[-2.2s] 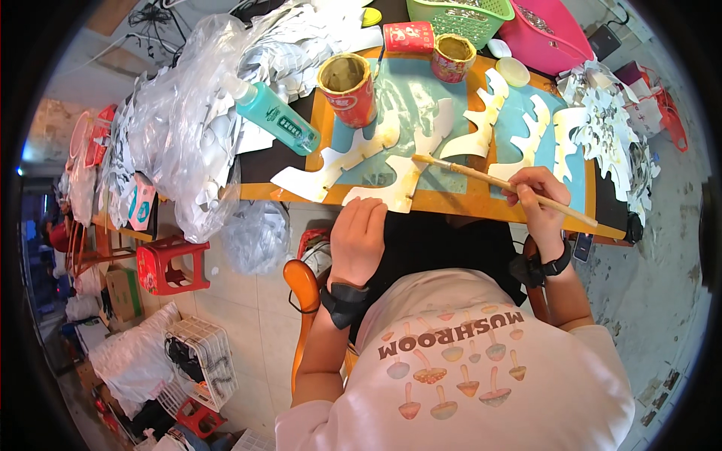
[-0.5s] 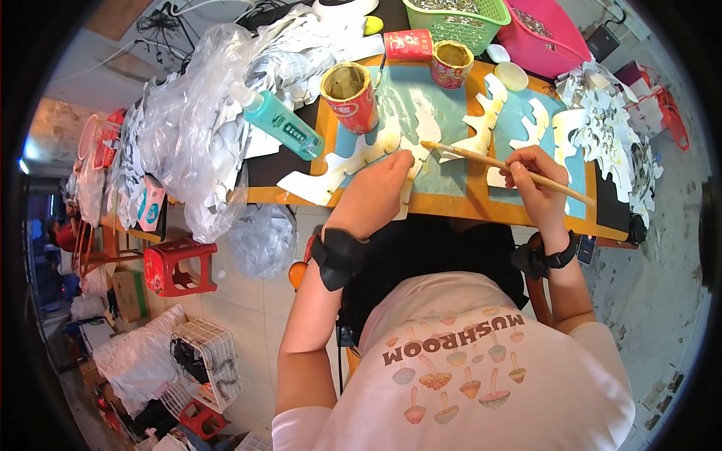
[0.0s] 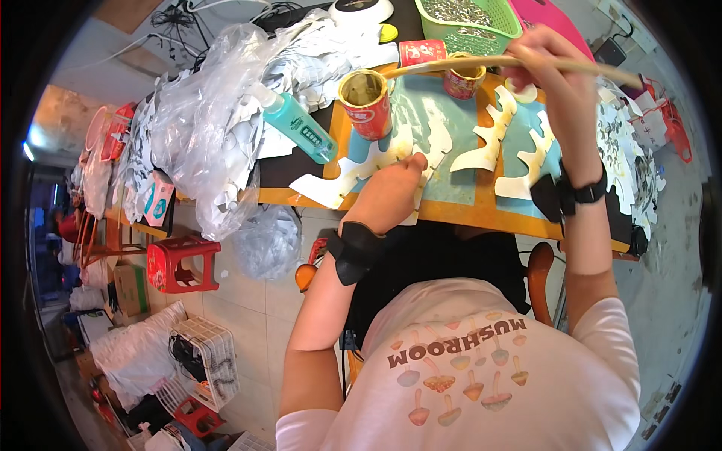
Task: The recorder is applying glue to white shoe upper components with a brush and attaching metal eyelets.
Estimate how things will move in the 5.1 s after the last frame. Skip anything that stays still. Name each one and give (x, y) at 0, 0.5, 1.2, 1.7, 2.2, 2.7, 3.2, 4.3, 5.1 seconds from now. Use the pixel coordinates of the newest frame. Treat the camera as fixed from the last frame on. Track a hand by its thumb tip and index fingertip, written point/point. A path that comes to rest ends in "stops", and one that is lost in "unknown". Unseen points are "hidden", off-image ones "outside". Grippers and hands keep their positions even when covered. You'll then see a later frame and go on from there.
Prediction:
long wooden glue brush: (510, 61) (372, 42) (494, 50) (531, 78) (521, 162) (521, 165) (522, 169) (519, 141) (516, 168)
right hand: (517, 50)/(509, 53) (359, 61)/(372, 62) (521, 24)/(509, 27) (574, 101)/(561, 93) (530, 166)/(531, 162) (533, 168)/(535, 166) (531, 169)/(531, 167) (536, 133)/(537, 147) (525, 182)/(527, 176)

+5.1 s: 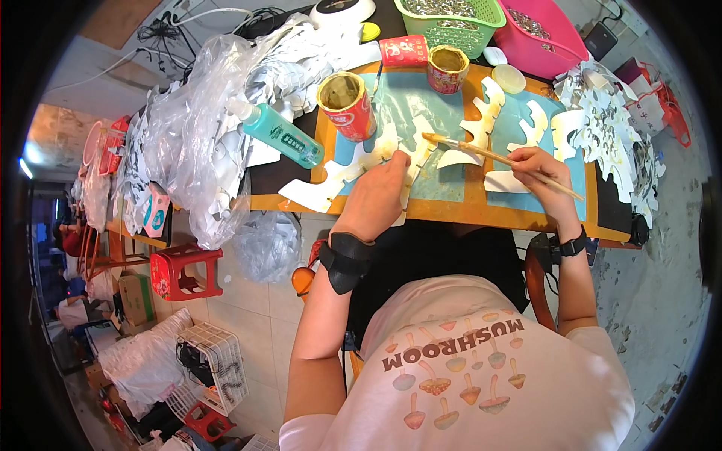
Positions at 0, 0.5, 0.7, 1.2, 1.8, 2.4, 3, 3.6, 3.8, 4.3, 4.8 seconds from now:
long wooden glue brush: (505, 161) (518, 164) (515, 155) (518, 149) (513, 156) (514, 161) (512, 163) (517, 157) (511, 163) (518, 154) (520, 148)
right hand: (516, 175)/(517, 169) (526, 167)/(527, 165) (523, 156)/(523, 154) (520, 147)/(521, 146) (513, 152)/(515, 155) (513, 159)/(516, 162) (513, 157)/(514, 158) (514, 151)/(517, 155) (512, 154)/(515, 158) (514, 147)/(518, 150) (516, 140)/(519, 143)

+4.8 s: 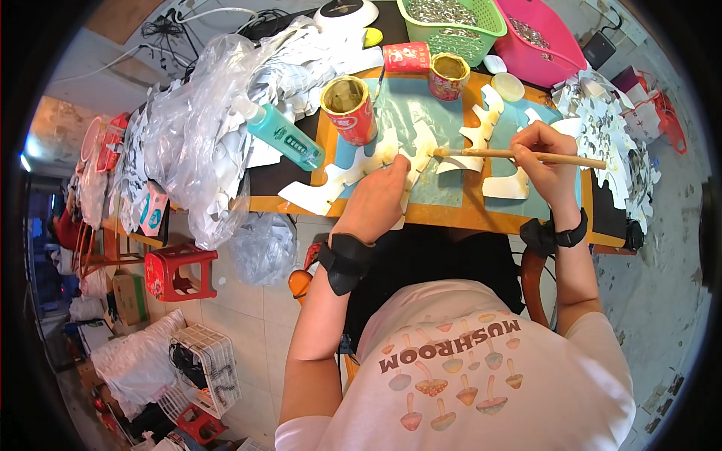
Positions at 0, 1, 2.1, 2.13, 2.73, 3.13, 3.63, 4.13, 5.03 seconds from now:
long wooden glue brush: (519, 154) (507, 180) (476, 215) (475, 214) (497, 200) (492, 205) (502, 207) (497, 209) (367, 54)
right hand: (515, 147)/(518, 150) (514, 174)/(516, 176) (488, 234)/(487, 222) (487, 234)/(487, 223) (517, 213)/(510, 206) (510, 210)/(501, 207) (516, 212)/(510, 210) (514, 211)/(508, 212) (358, 59)/(372, 65)

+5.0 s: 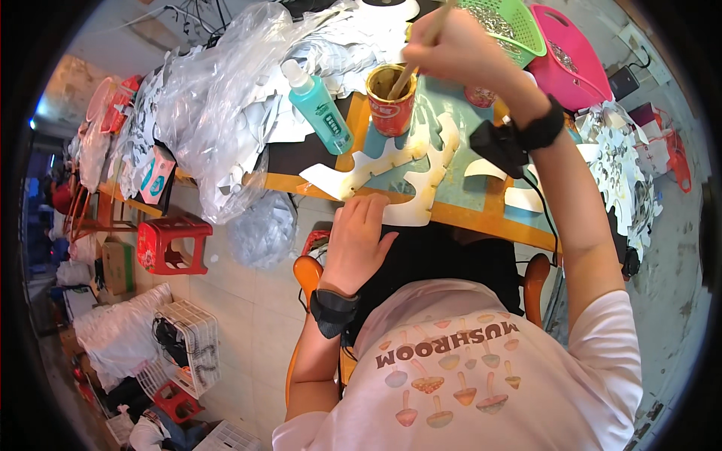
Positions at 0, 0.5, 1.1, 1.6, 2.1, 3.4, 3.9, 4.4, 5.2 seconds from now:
long wooden glue brush: (422, 47) (548, 103) (519, 186) (523, 186) (521, 185) (536, 180) (512, 216) (503, 221) (485, 239)
right hand: (413, 50)/(424, 59) (581, 84)/(575, 100) (523, 184)/(524, 189) (523, 181)/(527, 186) (526, 185)/(525, 182) (552, 195)/(550, 187) (520, 219)/(518, 215) (514, 218)/(509, 213) (495, 261)/(497, 261)

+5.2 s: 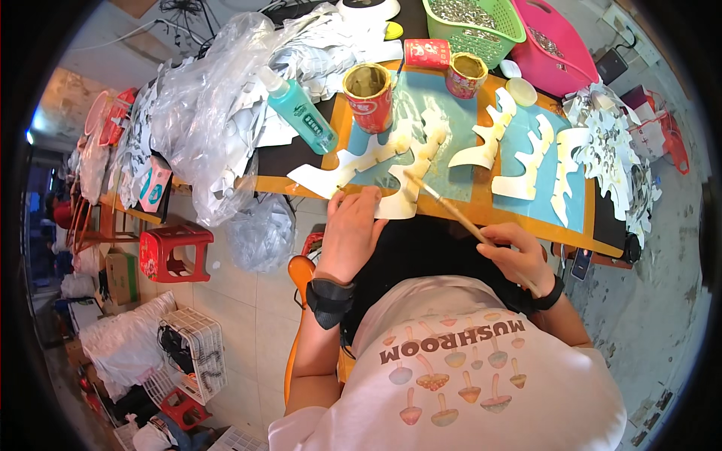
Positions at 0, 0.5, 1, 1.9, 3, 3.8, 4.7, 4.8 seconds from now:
long wooden glue brush: (474, 230) (511, 204) (512, 60) (383, 51) (390, 112) stops
white notched shoe upper piece: (415, 171) (415, 169) (417, 167) (417, 167) (417, 167) (423, 152) (418, 157) (418, 157)
left hand: (383, 222)/(379, 196) (381, 219)/(378, 190) (357, 214)/(362, 208) (360, 221)/(363, 214) (355, 220)/(357, 209) (289, 188)/(270, 185) (269, 259)/(280, 291) (326, 256)/(314, 280)
right hand: (485, 252)/(486, 250) (532, 220)/(539, 210) (554, 57)/(539, 44) outside (448, 115)/(443, 104) (432, 89)/(427, 84) (676, 291)/(659, 303) (661, 294)/(644, 305)

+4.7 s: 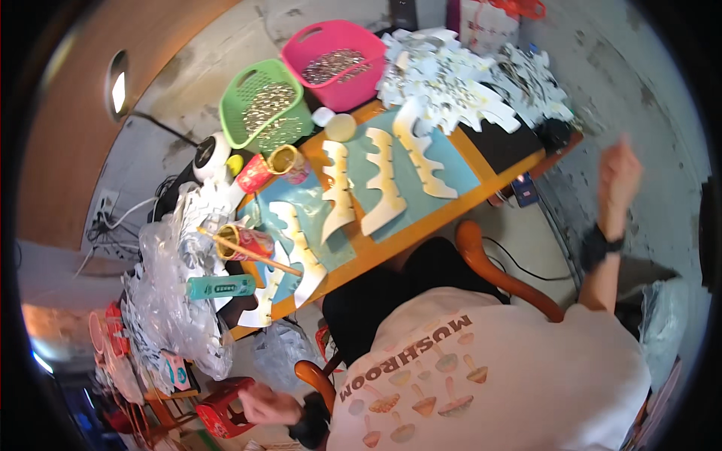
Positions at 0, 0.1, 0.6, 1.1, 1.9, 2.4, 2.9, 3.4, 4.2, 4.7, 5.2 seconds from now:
white notched shoe upper piece: (415, 150) (415, 150) (415, 150) (415, 150) (415, 150) (415, 151) (417, 211) (394, 233) stops
handful of metal eyelets: hidden hidden hidden hidden hidden hidden hidden hidden (348, 79) (345, 73) (359, 27)
left hand: (254, 382)/(276, 396) (278, 363)/(288, 380) (357, 313)/(356, 306) (377, 319)/(369, 298) (434, 225)/(424, 210) (436, 195)/(417, 180) (402, 271)/(375, 251) (358, 278)/(346, 273) (369, 282)/(357, 276) stops
right hand: (613, 129)/(607, 159) (602, 148)/(595, 176) (535, 197)/(540, 169) (535, 203)/(536, 173) (539, 173)/(541, 160) (477, 160)/(471, 143) (447, 127)/(439, 116) (335, 61)/(340, 58) (367, 89)/(348, 86) (349, 83)/(341, 83) (346, 19)/(338, 27)

